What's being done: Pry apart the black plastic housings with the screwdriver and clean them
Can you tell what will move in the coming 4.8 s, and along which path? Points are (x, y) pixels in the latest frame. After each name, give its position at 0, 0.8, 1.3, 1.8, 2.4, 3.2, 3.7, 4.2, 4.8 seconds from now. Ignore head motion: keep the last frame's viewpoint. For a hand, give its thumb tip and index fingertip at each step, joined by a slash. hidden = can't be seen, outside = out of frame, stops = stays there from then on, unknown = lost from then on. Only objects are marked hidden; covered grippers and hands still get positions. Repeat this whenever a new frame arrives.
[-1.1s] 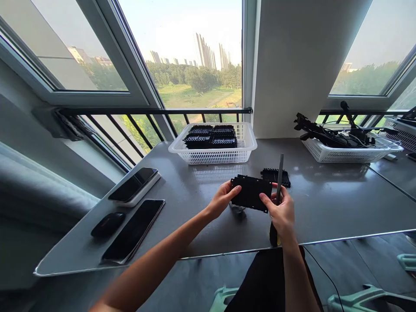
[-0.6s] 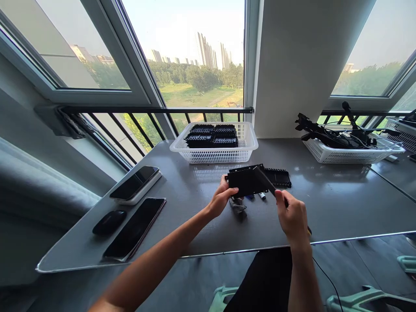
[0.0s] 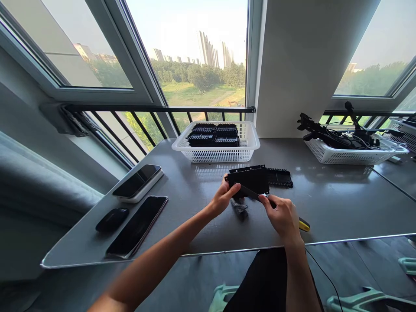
black plastic housing: (248, 180) (248, 180) (245, 183) (245, 183) (246, 184) (250, 181) (256, 185) (255, 186) (240, 193)
flat metal tool with yellow-black handle: (268, 202) (269, 202) (282, 201) (284, 201) (294, 197) (267, 203) stops
left hand: (240, 184)/(235, 182) (240, 184)/(236, 181) (241, 184)/(236, 180) (241, 185)/(235, 181) (242, 185)/(235, 181) (246, 195)/(241, 189) (256, 217)/(258, 199) (253, 210)/(253, 197) (242, 194)/(226, 184)
right hand: (261, 196)/(265, 207) (261, 197)/(266, 209) (276, 196)/(283, 212) (279, 198)/(286, 212) (288, 194)/(293, 210) (256, 197)/(259, 189) (260, 198)/(257, 184) (262, 199)/(254, 190) (264, 200)/(259, 207)

